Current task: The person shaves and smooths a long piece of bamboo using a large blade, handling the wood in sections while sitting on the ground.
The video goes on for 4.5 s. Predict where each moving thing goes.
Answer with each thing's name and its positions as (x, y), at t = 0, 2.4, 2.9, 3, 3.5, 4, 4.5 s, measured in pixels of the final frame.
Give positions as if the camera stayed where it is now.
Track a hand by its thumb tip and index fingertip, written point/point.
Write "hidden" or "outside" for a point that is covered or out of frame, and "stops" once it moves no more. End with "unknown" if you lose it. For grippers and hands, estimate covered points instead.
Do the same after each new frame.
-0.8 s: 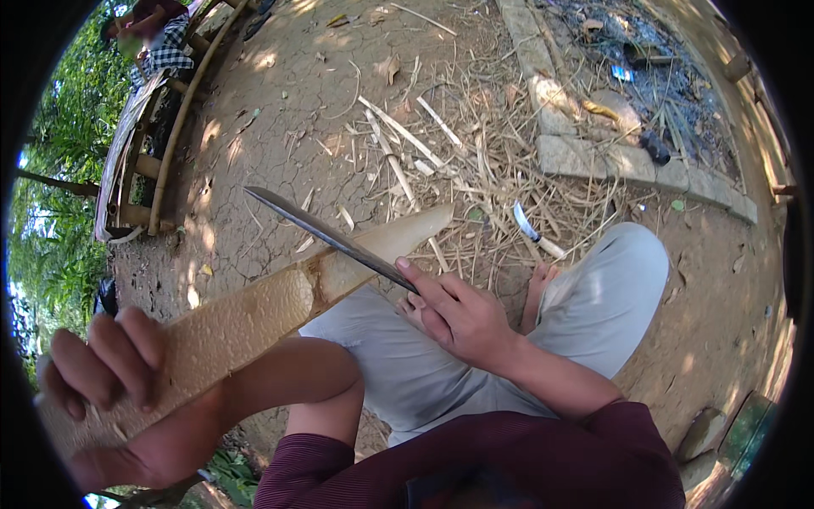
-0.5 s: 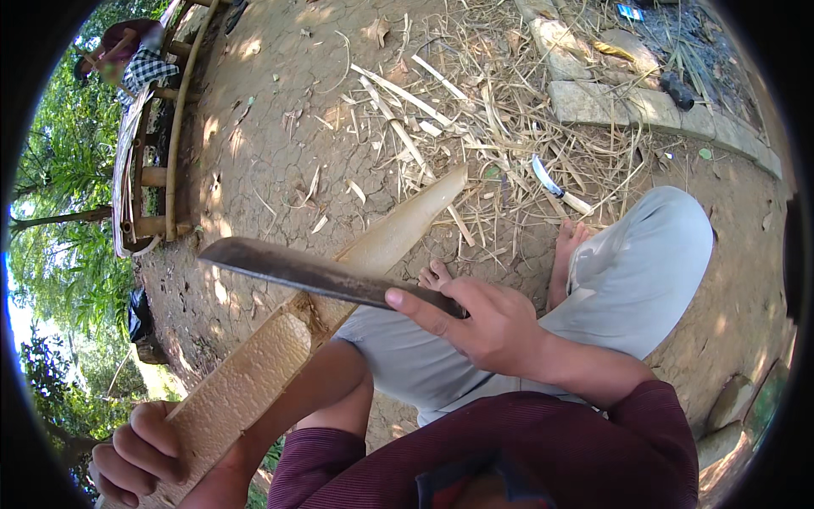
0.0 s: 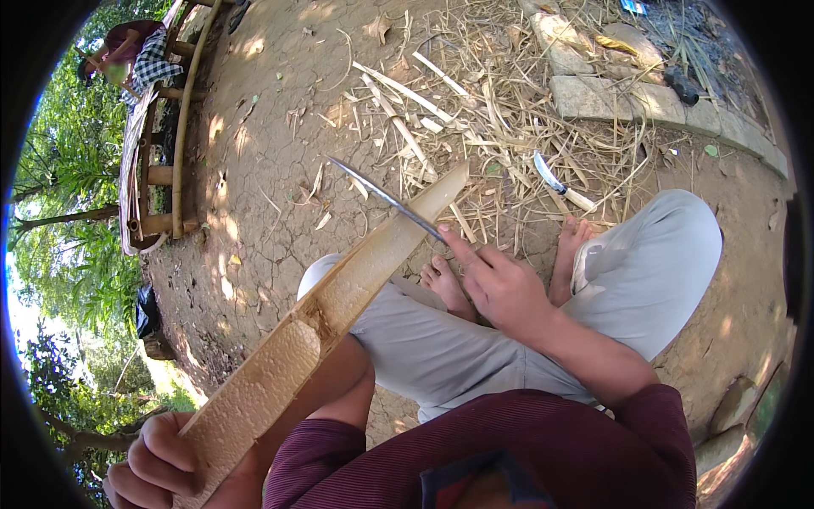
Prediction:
long split bamboo piece: (252, 394) (231, 355) (220, 353) (217, 352) (216, 351) (199, 331) (168, 386)
machete with red handle: (413, 216) (459, 191) (464, 192) (470, 188) (456, 198) (475, 192) (468, 191)
right hand: (464, 279)/(438, 238) (486, 237)/(469, 199) (489, 239)/(477, 203) (494, 230)/(482, 195) (495, 232)/(481, 198) (486, 225)/(482, 192) (480, 223)/(477, 189)

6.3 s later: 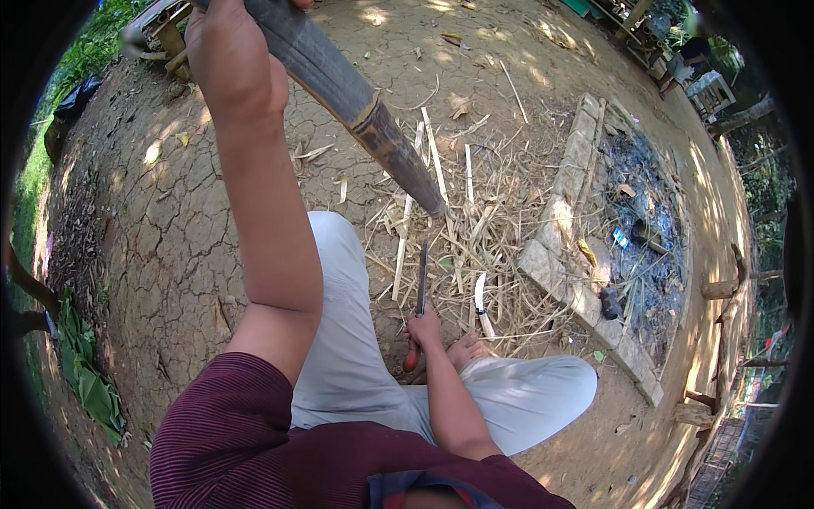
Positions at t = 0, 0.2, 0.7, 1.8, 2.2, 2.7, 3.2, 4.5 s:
long split bamboo piece: (312, 57) (326, 64) (286, 76) (294, 38) (361, 171) (363, 271) (360, 296) (377, 277)
machete with red handle: (421, 293) (412, 295) (417, 294) (436, 274) (369, 201) (294, 279) (265, 308) (386, 219)
left hand: outside outside (158, 13)/(220, 7) unknown
right hand: (411, 313)/(417, 308) (404, 322)/(416, 312) (398, 317)/(415, 313) (427, 295)/(428, 294) (384, 302)/(405, 263) (348, 363)/(371, 319) (336, 377)/(355, 352) (396, 315)/(418, 295)

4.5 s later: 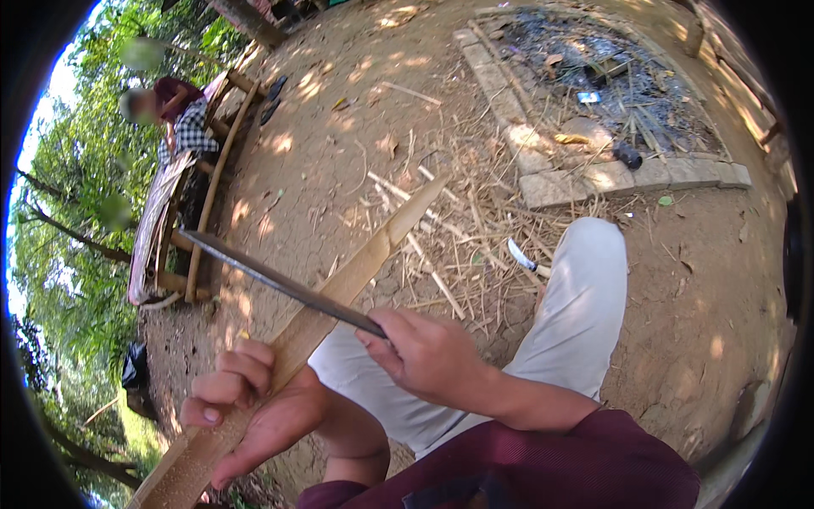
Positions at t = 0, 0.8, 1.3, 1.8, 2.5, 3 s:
long split bamboo piece: (299, 337) (343, 354) (339, 353) (346, 352) (334, 337) (347, 355)
machete with red handle: (318, 303) (374, 294) (352, 352) (417, 252) (375, 312) (399, 316)
left hand: (217, 491)/(209, 404) outside/(284, 443) (289, 505)/(275, 440) outside/(284, 443) outside/(243, 444) outside/(279, 468)
right hand: (368, 343)/(378, 322) (407, 334)/(431, 321) (415, 332)/(437, 317) (439, 286)/(455, 278) (429, 330)/(427, 306) (439, 333)/(437, 317)

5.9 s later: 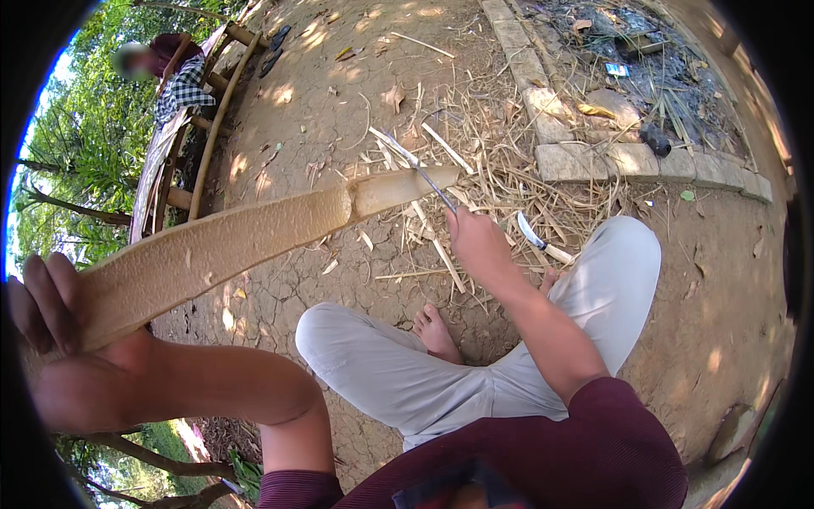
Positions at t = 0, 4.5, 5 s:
machete with red handle: (439, 193) (392, 285) (343, 351)
right hand: (450, 216)/(462, 221) (418, 329)/(423, 312) (411, 353)/(410, 333)

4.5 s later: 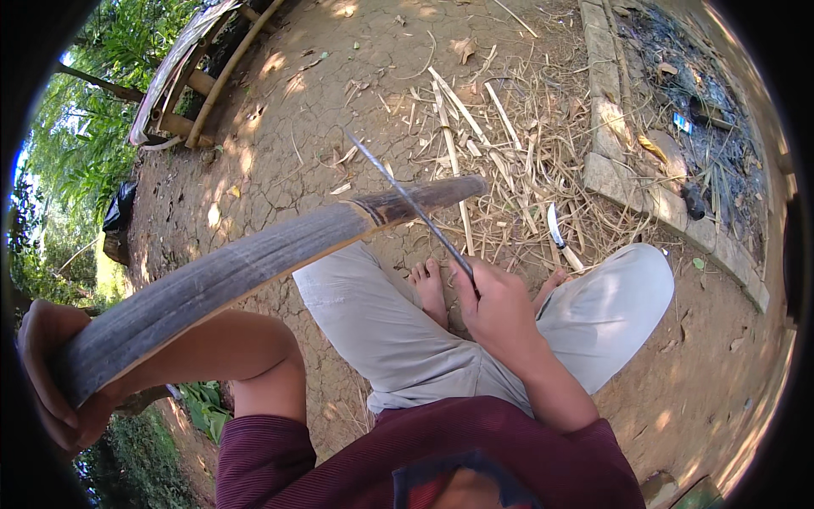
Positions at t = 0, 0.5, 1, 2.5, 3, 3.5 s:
long split bamboo piece: hidden (223, 306) (249, 324) (310, 375) stops
machete with red handle: (432, 229) (356, 285) (375, 276) (447, 251) (444, 254) (374, 311)
right hand: (446, 286)/(455, 269) (431, 309)/(436, 287) (427, 316)/(431, 300) (472, 302)/(476, 297) (466, 300)/(475, 298) (451, 309)/(460, 298)

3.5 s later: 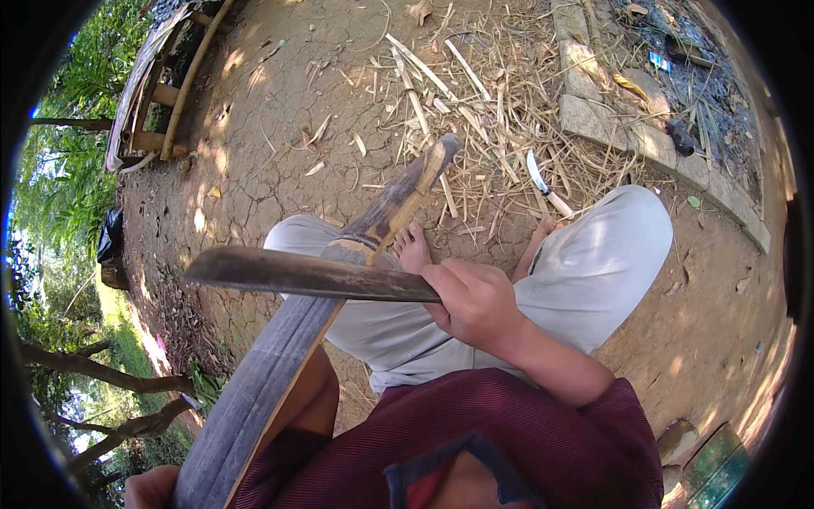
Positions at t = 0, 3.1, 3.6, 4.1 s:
long split bamboo piece: (277, 354) hidden hidden (190, 250)
machete with red handle: (350, 281) (437, 166) (436, 163) (462, 166)
right hand: (429, 268)/(437, 255) (439, 211)/(447, 209) (439, 193)/(447, 198) (462, 192)/(463, 202)

